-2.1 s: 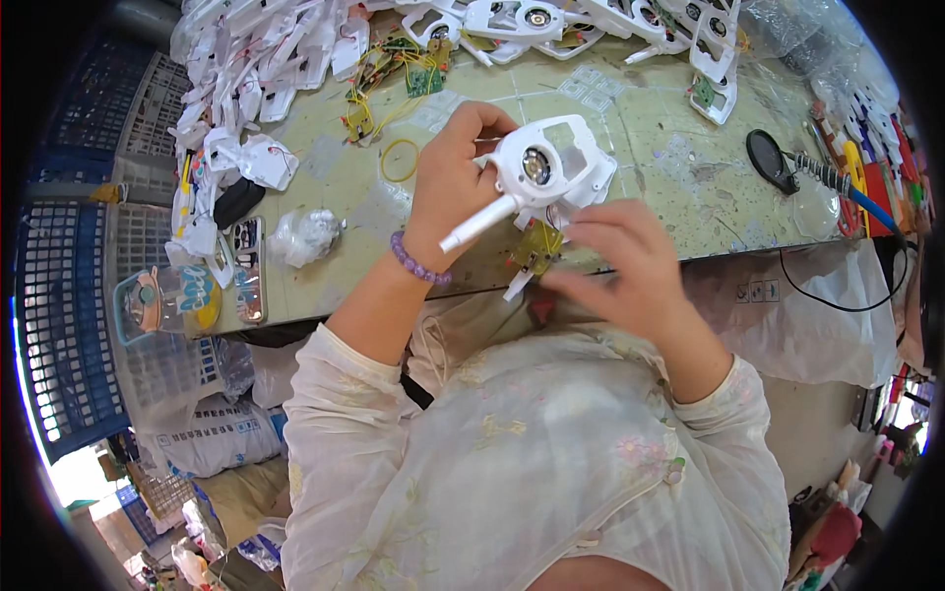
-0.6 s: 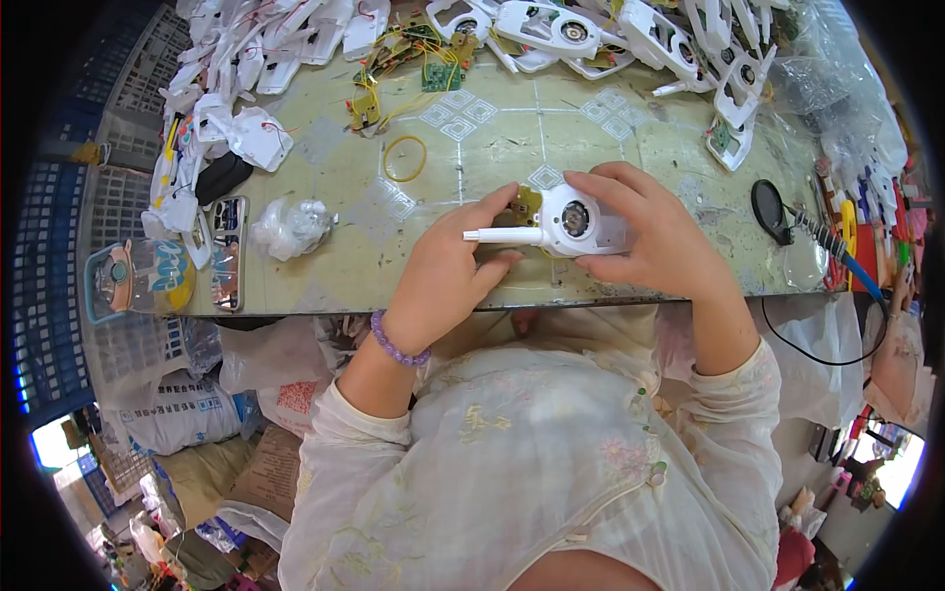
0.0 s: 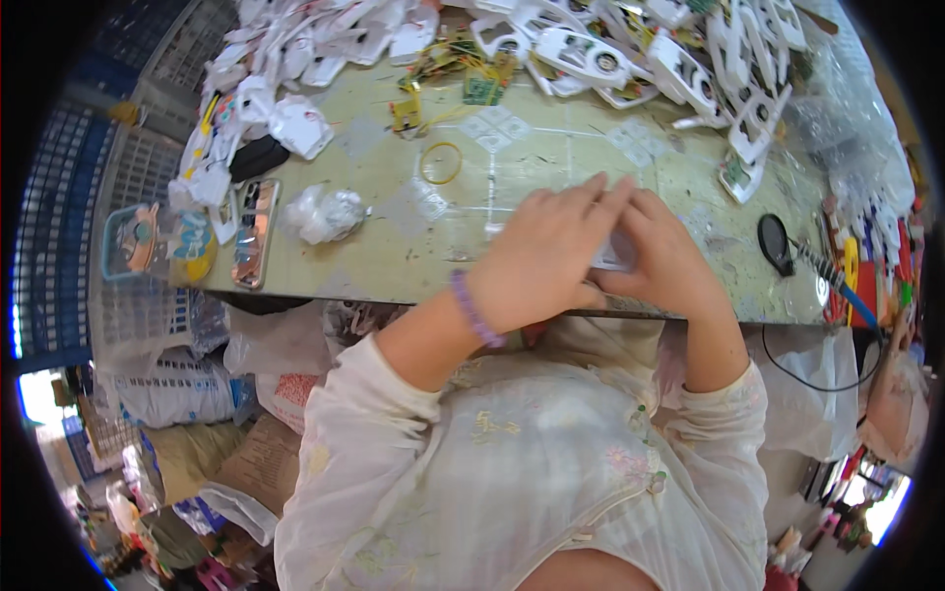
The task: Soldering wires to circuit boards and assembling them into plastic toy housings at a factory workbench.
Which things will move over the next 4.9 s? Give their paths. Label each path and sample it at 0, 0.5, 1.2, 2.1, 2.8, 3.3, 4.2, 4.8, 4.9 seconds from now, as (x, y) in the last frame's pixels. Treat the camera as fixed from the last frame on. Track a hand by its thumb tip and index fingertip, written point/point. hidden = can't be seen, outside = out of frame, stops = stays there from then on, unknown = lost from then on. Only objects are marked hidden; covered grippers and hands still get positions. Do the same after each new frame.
white toy housing assembly with speaker and circuit board: (608, 251) (469, 319) (369, 318) hidden hidden hidden hidden hidden hidden
white toy back shell with red wire: hidden hidden hidden hidden hidden hidden (529, 213) (556, 251) (564, 255)
left hand: (594, 289)/(622, 176) (436, 358)/(453, 237) (409, 309)/(379, 302) (429, 363)/(416, 346) (310, 136)/(307, 121) outside (533, 287)/(536, 246) (611, 67)/(616, 36) (638, 14)/outside
right hand: (606, 277)/(596, 200) (694, 271)/(719, 199) (674, 273)/(673, 250) (672, 274)/(673, 250) (653, 266)/(652, 255) (647, 268)/(650, 259) (541, 252)/(560, 195) (590, 262)/(607, 234) (605, 270)/(620, 247)

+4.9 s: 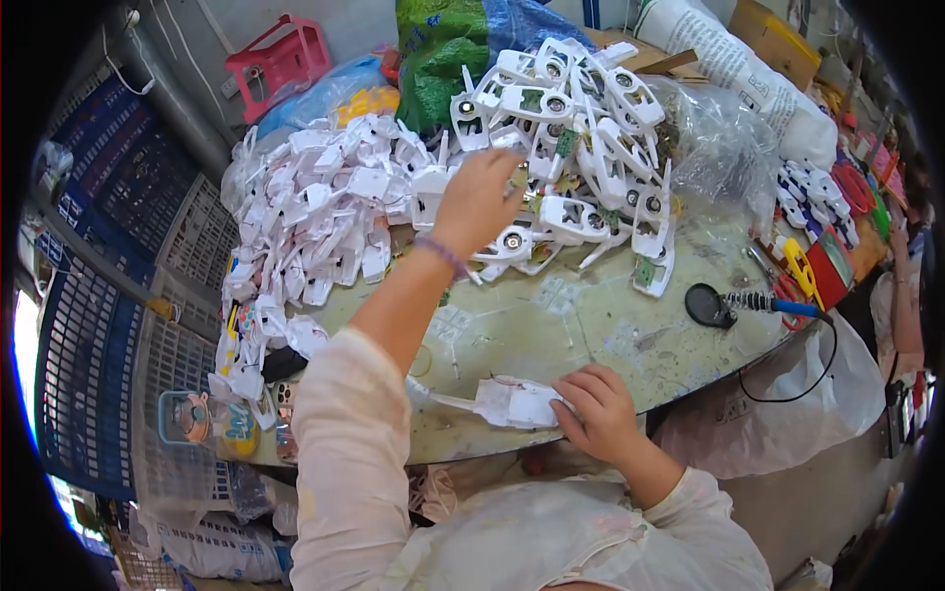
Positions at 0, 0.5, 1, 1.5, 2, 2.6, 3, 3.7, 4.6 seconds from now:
white toy back shell with red wire: (514, 403) (517, 402) (517, 402) (517, 402) (517, 402) (517, 402) (517, 402) (521, 399) (493, 386)
white toy front shell with speaker: hidden hidden (482, 170) (461, 230) (547, 315) (560, 321) (549, 322) stops
small green circuit board: hidden hidden (530, 183) (569, 245) (602, 303) (587, 324) (564, 352) (567, 364) (567, 364)
left hand: (517, 191)/(517, 164) (509, 112)/(511, 108) (459, 192)/(444, 183) (445, 243)/(461, 241) (549, 346)/(547, 334) (540, 326)/(547, 298) (506, 352)/(503, 337) (553, 427)/(520, 400) (549, 414)/(548, 379)
right hand: (552, 403)/(555, 383) (562, 402)/(563, 390) (564, 393)/(566, 377) (552, 345)/(551, 319) (574, 300)/(572, 289) (563, 334)/(569, 312) (565, 353)/(572, 343) (566, 386)/(566, 375) (561, 407)/(559, 383)

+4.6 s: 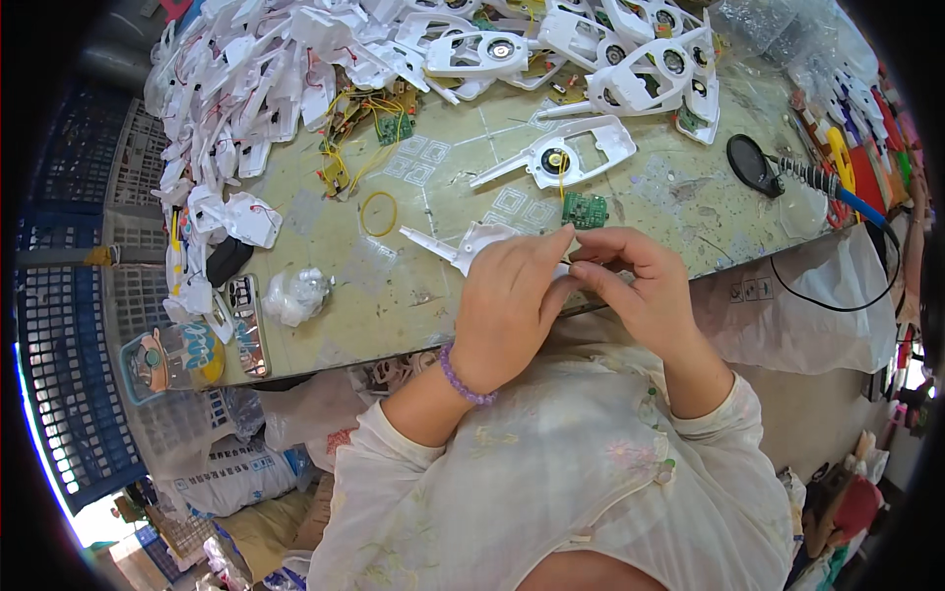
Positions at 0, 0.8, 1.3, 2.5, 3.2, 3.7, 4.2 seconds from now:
white toy back shell with red wire: (487, 245) (508, 264) (529, 269) (543, 294) (532, 291) stops
left hand: (564, 280)/(565, 232) (560, 261)/(567, 239) (553, 259)/(566, 238) (552, 254)/(550, 245) (559, 199)/(549, 193) (593, 233)/(587, 225) (561, 233)/(557, 221)
right hand: (581, 272)/(577, 237) (587, 270)/(584, 258) (604, 263)/(601, 246) (591, 299)/(592, 285) (572, 204)/(588, 175) (604, 214)/(600, 180) (614, 235)/(619, 213)

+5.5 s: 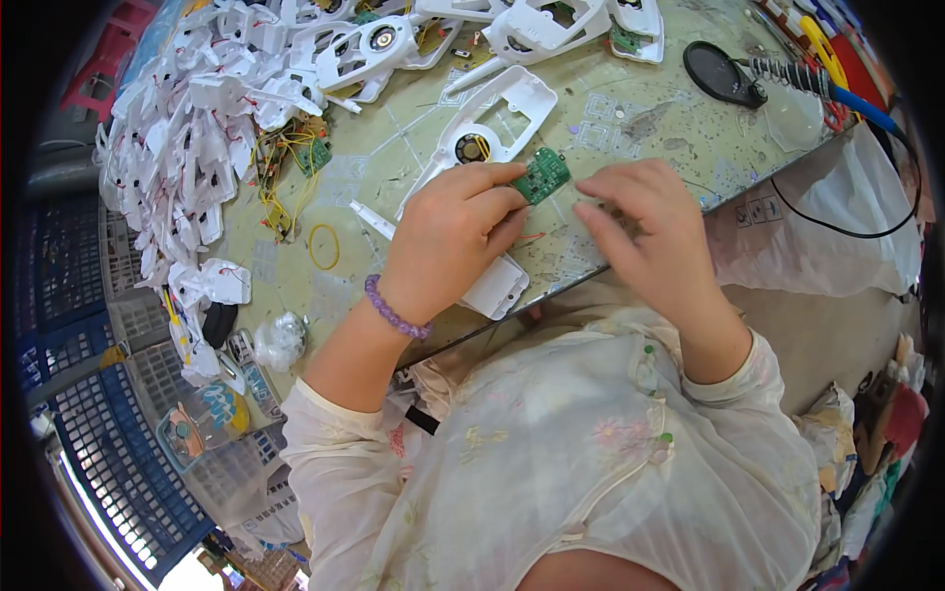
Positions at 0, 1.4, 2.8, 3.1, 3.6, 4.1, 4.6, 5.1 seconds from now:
blue and black soldering iron: (821, 86) (622, 290) (614, 254) (613, 253) (617, 264) (641, 263) (677, 264) (676, 264)
right hand: (589, 210)/(592, 188) (676, 380)/(693, 348) (652, 336)/(674, 313) (654, 331)/(671, 304) (650, 340)/(663, 319) (682, 347)/(694, 317) (702, 335)/(717, 310) (689, 326)/(705, 304)

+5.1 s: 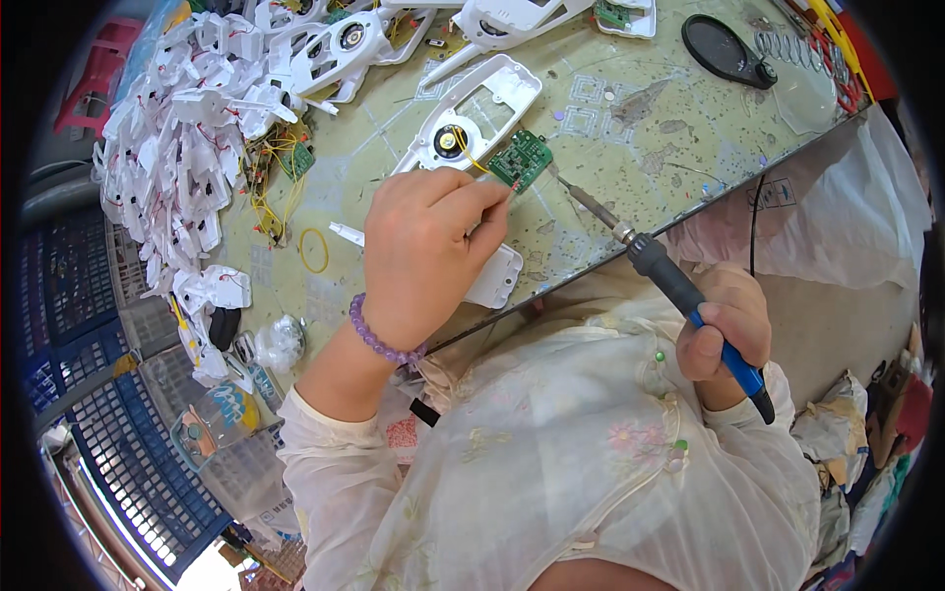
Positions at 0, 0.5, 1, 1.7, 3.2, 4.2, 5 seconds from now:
blue and black soldering iron: (663, 273) (648, 266) (634, 257) (627, 262) (622, 274) (708, 253) (842, 63)
left hand: (492, 209)/(491, 200) (496, 202)/(500, 189) (498, 198)/(501, 184) (501, 203)/(499, 190) (505, 201)/(502, 191) (512, 196)/(510, 187) (512, 197)/(510, 187)
right hand: (687, 330)/(705, 307) (674, 327)/(689, 302) (673, 324)/(694, 288) (665, 321)/(686, 288) (653, 329)/(664, 314) (750, 325)/(761, 288) unknown

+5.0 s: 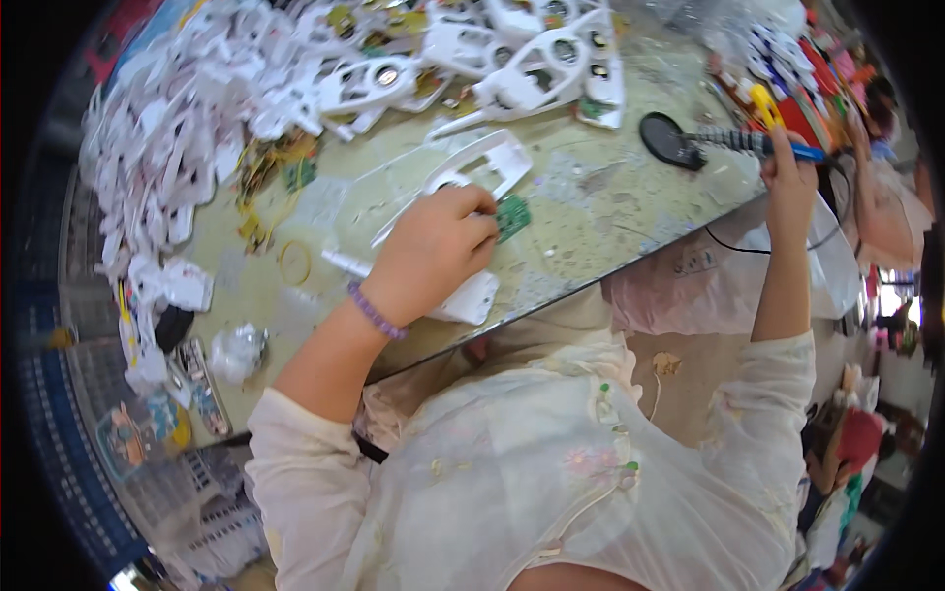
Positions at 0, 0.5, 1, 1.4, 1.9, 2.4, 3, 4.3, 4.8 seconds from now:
white toy back shell with red wire: (462, 295) (462, 295) (462, 295) (462, 295) (415, 302) (434, 287) (449, 280) hidden hidden
white toy front shell with speaker: (465, 170) (465, 170) (467, 187) (476, 164) (420, 207) (408, 241) (442, 220) hidden hidden
small green circuit board: (509, 217) (504, 219) (507, 229) (503, 232) hidden hidden (385, 270) hidden hidden
left hand: (485, 242)/(485, 233) (485, 246)/(484, 240) (453, 231)/(438, 220) (474, 249)/(480, 227) (398, 320)/(357, 252) (386, 304)/(336, 266) (399, 299)/(392, 258) (376, 401)/(353, 392) (388, 431)/(382, 419)
right hand: (777, 127)/(770, 132) (532, 172)/(521, 154) (491, 164)/(483, 141) (492, 152)/(507, 151) (446, 202)/(441, 211) (439, 246)/(441, 247) (455, 255)/(462, 240) (521, 256)/(507, 248) (508, 268)/(497, 259)

